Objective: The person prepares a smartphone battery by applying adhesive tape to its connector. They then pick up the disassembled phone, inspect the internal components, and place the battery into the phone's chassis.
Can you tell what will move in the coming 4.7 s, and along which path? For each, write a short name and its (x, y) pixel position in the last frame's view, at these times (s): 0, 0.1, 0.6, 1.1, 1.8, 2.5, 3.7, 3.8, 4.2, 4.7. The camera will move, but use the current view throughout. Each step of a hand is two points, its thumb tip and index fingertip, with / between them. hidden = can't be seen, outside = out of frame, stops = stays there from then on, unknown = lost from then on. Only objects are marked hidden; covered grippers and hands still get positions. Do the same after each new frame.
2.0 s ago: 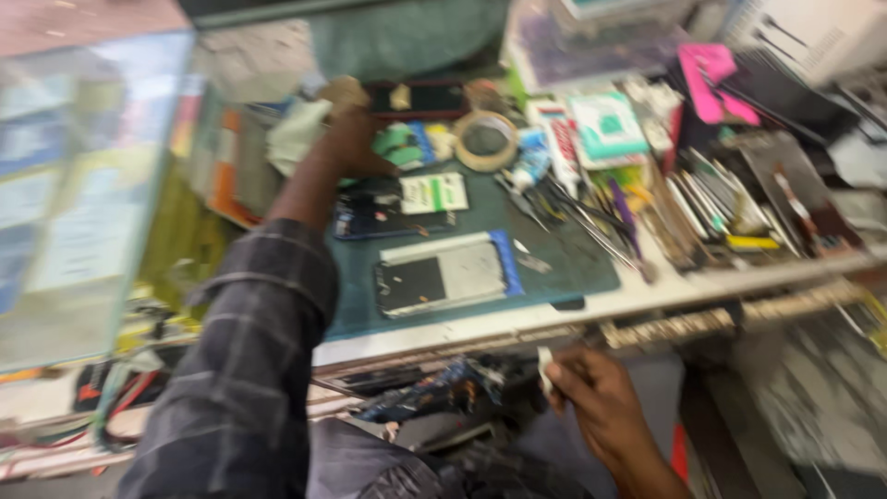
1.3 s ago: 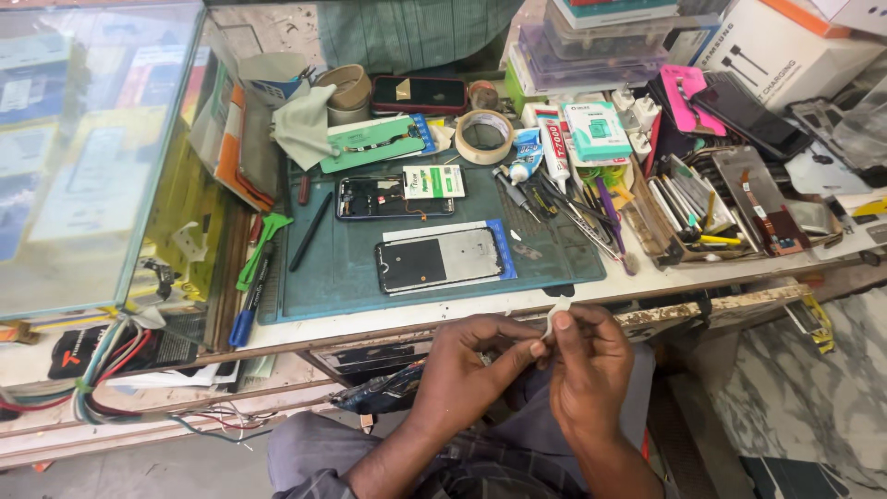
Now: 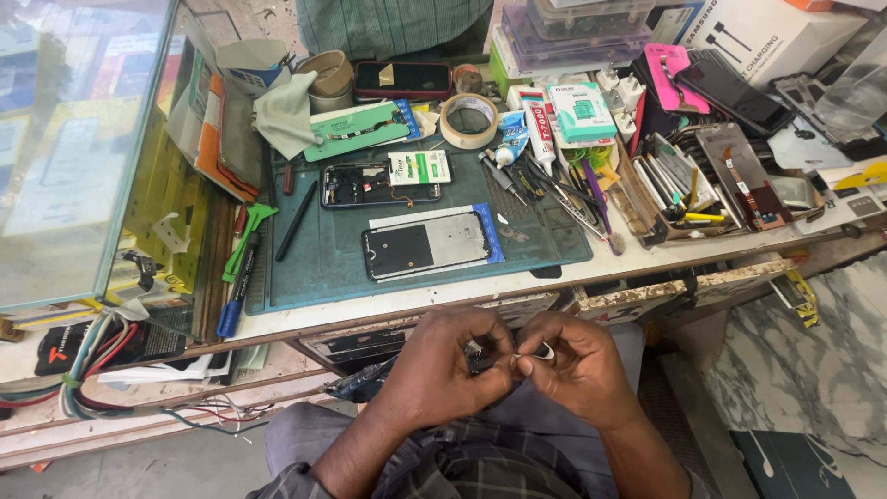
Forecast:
small white adhesive tape strip: (542, 355) (541, 356) (537, 368) (531, 379) (517, 383) (505, 366) (465, 370) (463, 364) (446, 349) (462, 365)
left hand: (510, 371)/(500, 358) (512, 374)/(504, 354) (510, 379)/(501, 376) (498, 377)/(505, 381) (486, 376)/(487, 373) (341, 328)/(330, 327) (458, 385)/(454, 372) (454, 377)/(452, 370) (436, 353)/(437, 351) (454, 367)/(454, 362)
right hand: (525, 367)/(527, 352) (525, 371)/(527, 356) (516, 383)/(523, 375) (505, 389)/(511, 379) (494, 393)/(501, 383) (487, 376)/(490, 366) (457, 397)/(446, 321) (455, 393)/(448, 316) (461, 389)/(462, 358) (475, 361)/(469, 355)

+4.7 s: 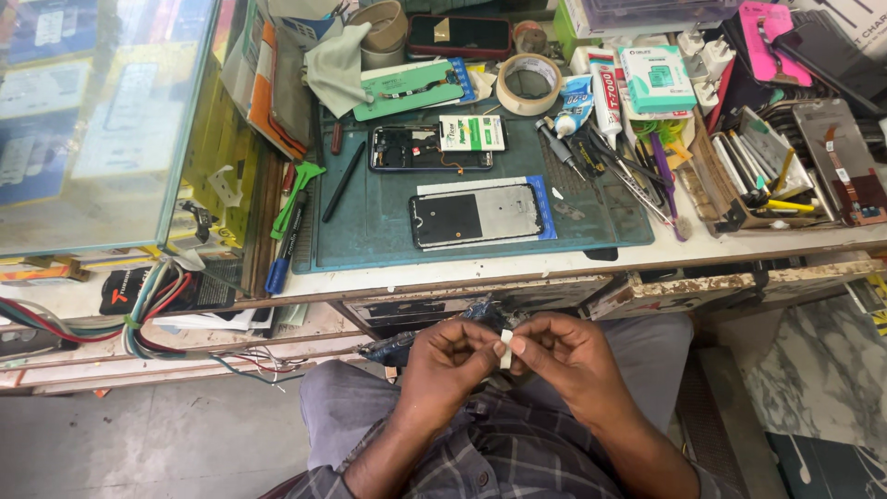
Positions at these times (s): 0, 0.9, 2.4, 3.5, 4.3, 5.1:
small white adhesive tape strip: (506, 349) (518, 341) (593, 319) (528, 412) (522, 410) (522, 406)
green-backed phone display panel with flex cable: (407, 89) (407, 89) (442, 11) (450, 431) (447, 430) (441, 429)
left hand: (498, 350)/(497, 345) (509, 350)/(508, 328) (457, 55)/outside (479, 463)/(476, 370) stops
right hand: (520, 347)/(513, 340) (527, 338)/(522, 326) (606, 315)/(598, 309) (535, 406)/(528, 402) (527, 406)/(521, 404) (525, 407)/(523, 400)

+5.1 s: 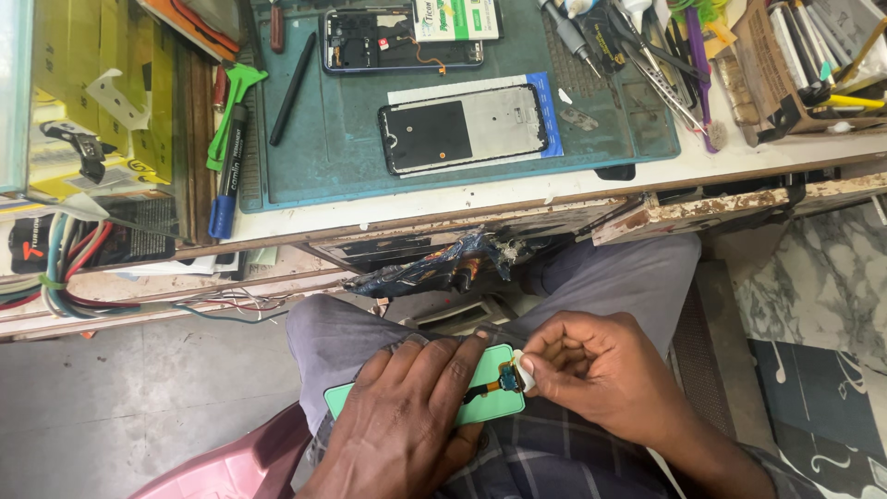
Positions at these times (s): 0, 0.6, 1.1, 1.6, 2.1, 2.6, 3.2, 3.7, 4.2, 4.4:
small white adhesive tape strip: (524, 369) (523, 368) (527, 361) (585, 330) (591, 305) (541, 355) (525, 343) (721, 332) (752, 312) (758, 303)
green-backed phone display panel with flex cable: (432, 392) (430, 389) (440, 386) (469, 336) (471, 393) (493, 419) (493, 400) (697, 364) (745, 342) (753, 334)
left hand: (473, 442)/(476, 336) (471, 438)/(478, 332) (479, 427)/(470, 333) (508, 326)/(467, 258) (464, 343)/(453, 289) (501, 358)/(506, 350) (508, 331)/(498, 330) (719, 312)/(709, 316) (753, 299)/(747, 294) (757, 288)/(754, 285)
right hand: (528, 371)/(525, 362) (532, 366)/(539, 355) (540, 359)/(535, 345) (606, 320)/(591, 316) (608, 291)/(599, 286) (554, 351)/(554, 329) (552, 350)/(539, 307) (730, 348)/(731, 338) (754, 327)/(750, 320) (759, 319)/(758, 313)

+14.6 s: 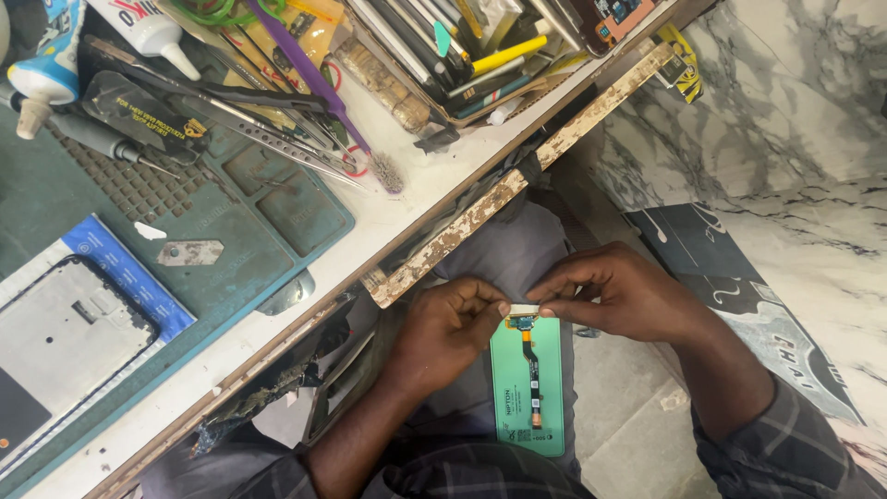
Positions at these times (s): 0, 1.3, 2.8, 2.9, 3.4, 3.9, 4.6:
small white adhesive tape strip: (524, 309) hidden (530, 324) (529, 324) (532, 334) (554, 374) hidden
green-backed phone display panel with flex cable: (528, 383) (530, 385) (531, 388) (531, 388) (531, 396) (541, 414) outside
left hand: (505, 309)/(507, 309) (513, 310)/(494, 331) (512, 327)/(523, 324) (510, 325)/(524, 322) (520, 344)/(521, 343) (536, 394)/(538, 382) outside
right hand: (547, 315)/(532, 297) (545, 331)/(530, 314) (547, 326)/(529, 326) (547, 327)/(528, 325) (553, 335)/(535, 336) (580, 395)/(588, 363) outside

